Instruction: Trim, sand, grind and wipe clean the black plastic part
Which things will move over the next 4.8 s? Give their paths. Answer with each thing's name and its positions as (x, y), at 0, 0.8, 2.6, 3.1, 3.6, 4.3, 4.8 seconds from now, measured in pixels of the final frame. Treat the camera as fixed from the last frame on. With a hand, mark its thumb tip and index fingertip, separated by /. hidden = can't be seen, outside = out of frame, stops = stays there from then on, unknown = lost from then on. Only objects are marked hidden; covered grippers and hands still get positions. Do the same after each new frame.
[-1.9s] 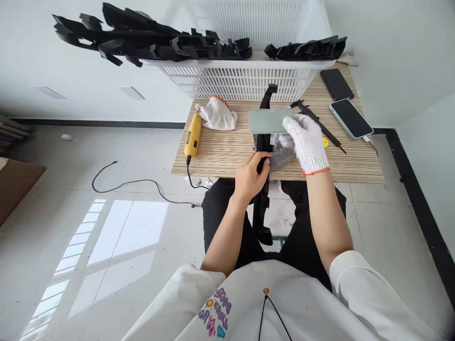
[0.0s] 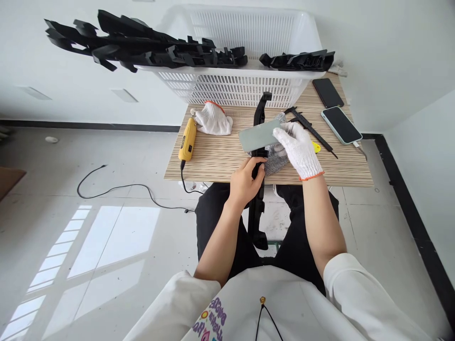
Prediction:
long black plastic part: (257, 170) (257, 170) (257, 171) (262, 163) stops
green and white sanding stone: (260, 135) (265, 127) (279, 114) (278, 110) (270, 122) (285, 107) (281, 115)
left hand: (261, 166)/(265, 162) (262, 166)/(266, 162) (263, 166)/(267, 162) (265, 160)/(270, 156) stops
right hand: (275, 123)/(279, 128) (281, 118)/(284, 124) (292, 112)/(295, 123) (302, 113)/(297, 112) (286, 115)/(289, 107) (295, 110)/(296, 127) (291, 110)/(292, 126)

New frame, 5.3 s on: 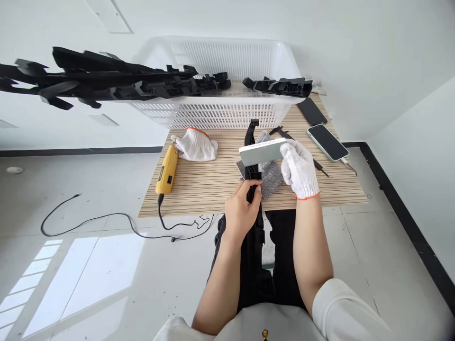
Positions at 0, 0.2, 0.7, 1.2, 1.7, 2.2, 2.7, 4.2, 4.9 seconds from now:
green and white sanding stone: (264, 152) (267, 145) (266, 147) (268, 144) (254, 151) (255, 163) (270, 161) (290, 149) (294, 149)
right hand: (281, 142)/(279, 147) (289, 140)/(281, 138) (286, 134)/(282, 157) (284, 140)/(282, 155) (275, 139)/(275, 153) (270, 149)/(277, 162) (279, 151)/(285, 163) (307, 141)/(312, 153) (313, 140)/(317, 152)

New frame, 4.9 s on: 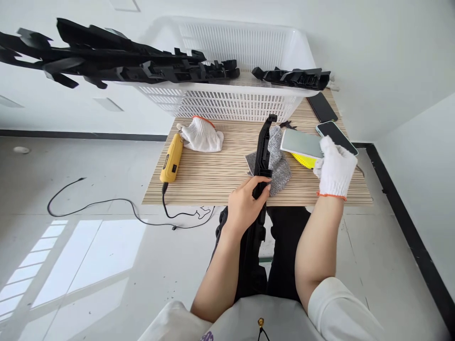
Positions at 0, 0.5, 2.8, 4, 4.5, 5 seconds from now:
long black plastic part: (259, 188) (258, 187) (294, 145) (277, 139) stops
green and white sanding stone: (303, 145) (293, 135) (304, 144) stops
yellow rotary grinder: (171, 158) (171, 158) (171, 158) (177, 96) (229, 68) (240, 79)
right hand: (324, 137)/(326, 150) (290, 145)/(289, 150) (271, 237)/(263, 217) (281, 174)/(274, 185) (282, 174)/(275, 183) (282, 171)/(275, 182)

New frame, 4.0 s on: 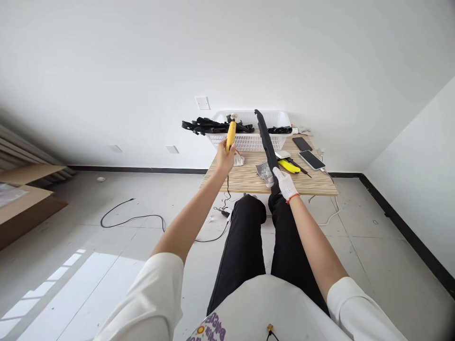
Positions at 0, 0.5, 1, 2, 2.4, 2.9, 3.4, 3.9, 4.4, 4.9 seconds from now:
yellow rotary grinder: (231, 135) (249, 127) (253, 130) (261, 143) (260, 153) (260, 164) (255, 165) stops
left hand: (233, 144)/(229, 139) (251, 137)/(248, 128) (253, 141)/(251, 130) (261, 154)/(260, 146) (259, 164)/(258, 153) (257, 177)/(255, 165) (251, 177)/(251, 165) stops

